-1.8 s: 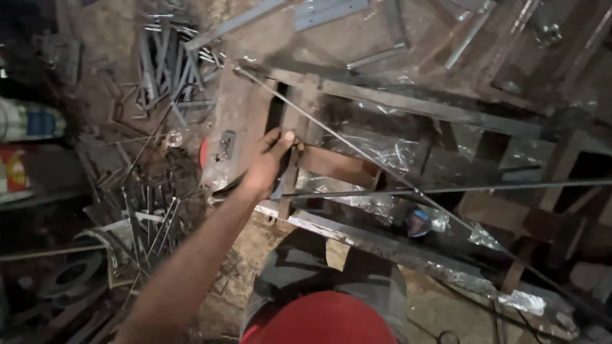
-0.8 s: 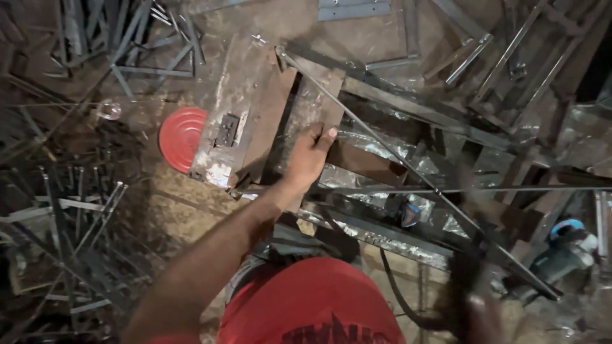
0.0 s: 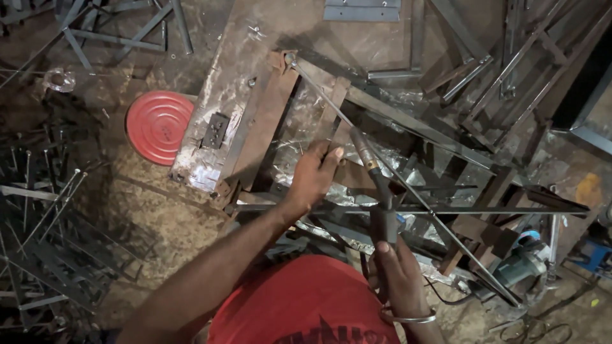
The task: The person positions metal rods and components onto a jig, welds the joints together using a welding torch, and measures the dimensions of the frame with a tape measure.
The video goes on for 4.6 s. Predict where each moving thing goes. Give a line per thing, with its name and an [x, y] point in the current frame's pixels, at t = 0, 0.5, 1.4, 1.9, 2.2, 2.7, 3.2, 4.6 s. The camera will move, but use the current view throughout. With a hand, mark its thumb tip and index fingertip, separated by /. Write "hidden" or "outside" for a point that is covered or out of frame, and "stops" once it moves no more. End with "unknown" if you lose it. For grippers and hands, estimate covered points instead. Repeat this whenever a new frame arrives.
welding torch: [383, 208] [384, 204] [378, 199] [378, 197] [448, 191] [554, 197] [477, 116] [461, 149]
short flat metal bar: [333, 141] [335, 137] [334, 141] [333, 139] [335, 134] [286, 103] [278, 62] [282, 86]
left hand: [339, 149]/[337, 155] [339, 148]/[341, 153] [344, 152]/[342, 153] [342, 148]/[340, 154] [340, 141]/[332, 149] [295, 95]/[296, 102] [285, 49]/[279, 44] [274, 110]/[270, 112]
right hand: [383, 242]/[373, 243] [382, 239]/[374, 231] [378, 233]/[371, 232] [377, 230]/[369, 226] [436, 226]/[435, 208] [536, 222]/[527, 223] [463, 131]/[493, 112] [257, 136]/[269, 122]

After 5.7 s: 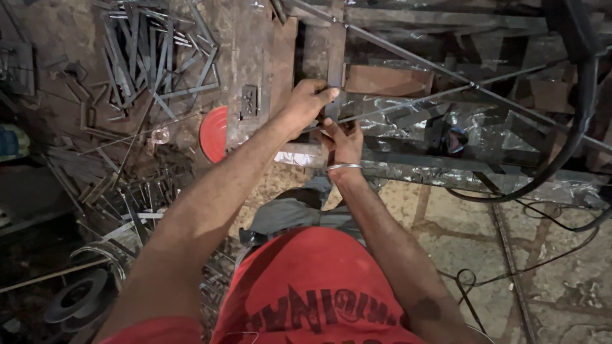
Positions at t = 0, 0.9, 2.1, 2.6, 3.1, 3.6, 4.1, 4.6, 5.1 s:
short flat metal bar: [335, 73] [335, 72] [328, 67] [327, 71] [328, 73] [322, 70] [308, 78] [307, 63] [305, 59]
left hand: [336, 91]/[335, 100] [337, 92]/[336, 100] [340, 89]/[324, 97] [339, 90]/[324, 105] [339, 90]/[325, 104] [331, 90]/[318, 106] [319, 90]/[304, 112] [312, 89]/[306, 86] [311, 96]/[310, 87]
right hand: [327, 121]/[334, 110] [329, 122]/[336, 111] [326, 128]/[329, 128] [321, 135]/[328, 133] [324, 134]/[332, 133] [351, 158]/[357, 149] [415, 116]/[411, 104] [369, 148]/[365, 138] [333, 131]/[316, 112]

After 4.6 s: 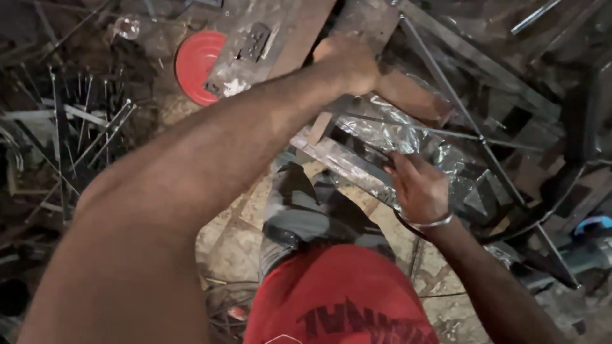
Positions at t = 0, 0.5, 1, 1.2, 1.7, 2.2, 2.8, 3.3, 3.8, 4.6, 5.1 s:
welding torch: [583, 119] [583, 119] [583, 119] [583, 119] [583, 119] [583, 119] [583, 119] [583, 119] [583, 119] outside outside
short flat metal bar: [379, 46] [375, 38] [375, 36] [375, 36] [379, 35] [384, 39] [377, 38] [377, 40] [374, 44] [402, 50] [391, 20]
left hand: [368, 76]/[359, 66] [361, 81]/[363, 70] [366, 80]/[362, 68] [374, 80]/[362, 58] [369, 75]/[362, 68] [370, 75]/[362, 69] [365, 74]/[359, 69] [361, 80]/[357, 71] [362, 73]/[353, 68] [375, 81]/[360, 81] [369, 56]/[367, 49]
right hand: [389, 169]/[391, 158] [372, 137]/[371, 111] [371, 129]/[374, 111] [369, 130]/[373, 112] [386, 159]/[386, 146] [332, 150]/[347, 102] [333, 150]/[339, 108] [333, 148]/[337, 103] [346, 165]/[358, 125] [591, 104]/outside [605, 150]/[609, 137]

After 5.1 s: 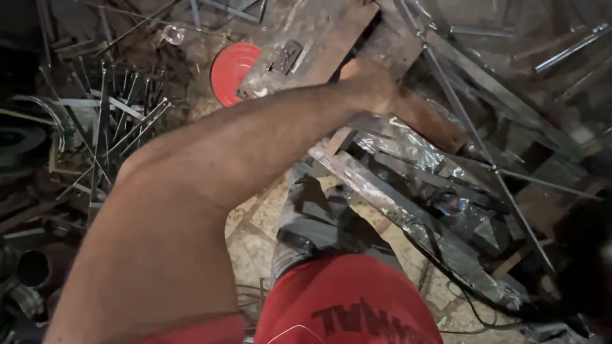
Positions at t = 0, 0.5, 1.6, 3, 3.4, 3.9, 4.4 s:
welding torch: [585, 253] [412, 186] [395, 178] [419, 184] stops
short flat metal bar: [399, 69] [390, 65] [383, 68] [367, 69] stops
left hand: [376, 94]/[376, 87] [376, 100]/[375, 94] [375, 107]/[371, 95] [406, 205]/[385, 224] [426, 209]/[400, 227] [423, 202]/[421, 217] [426, 207]/[414, 226]
right hand: [577, 224]/[583, 213] [426, 217]/[434, 211] [397, 195]/[413, 205] [434, 221]/[447, 227] [435, 224]/[442, 233] [433, 223]/[440, 226] [433, 224]/[441, 226]

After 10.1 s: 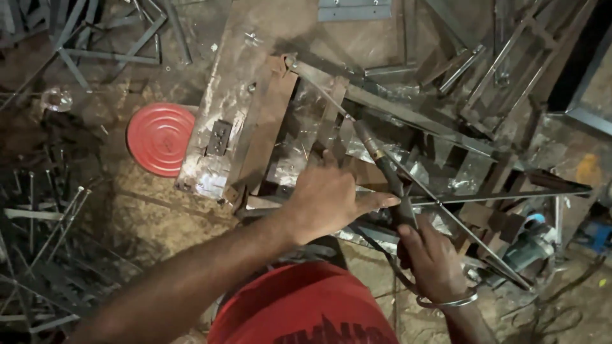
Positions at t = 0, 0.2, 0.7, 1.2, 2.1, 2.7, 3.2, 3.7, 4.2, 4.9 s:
welding torch: [397, 191] [395, 193] [393, 196] [392, 200] stops
left hand: [389, 210]/[332, 207] [390, 207]/[338, 195] [390, 207]/[339, 201] [389, 208]/[336, 205] [389, 211]/[336, 204] [386, 212]/[331, 207] [389, 213]/[344, 202] [387, 213]/[336, 199] [385, 214]/[331, 201] [383, 208]/[335, 195]
right hand: [405, 228]/[409, 232] [402, 232]/[404, 223] [398, 228]/[392, 231] [394, 228]/[390, 228] [395, 230]/[390, 227] [395, 229]/[389, 232] [393, 231]/[388, 230] [393, 231]/[388, 234] [394, 231]/[386, 223] [389, 226]/[385, 226]

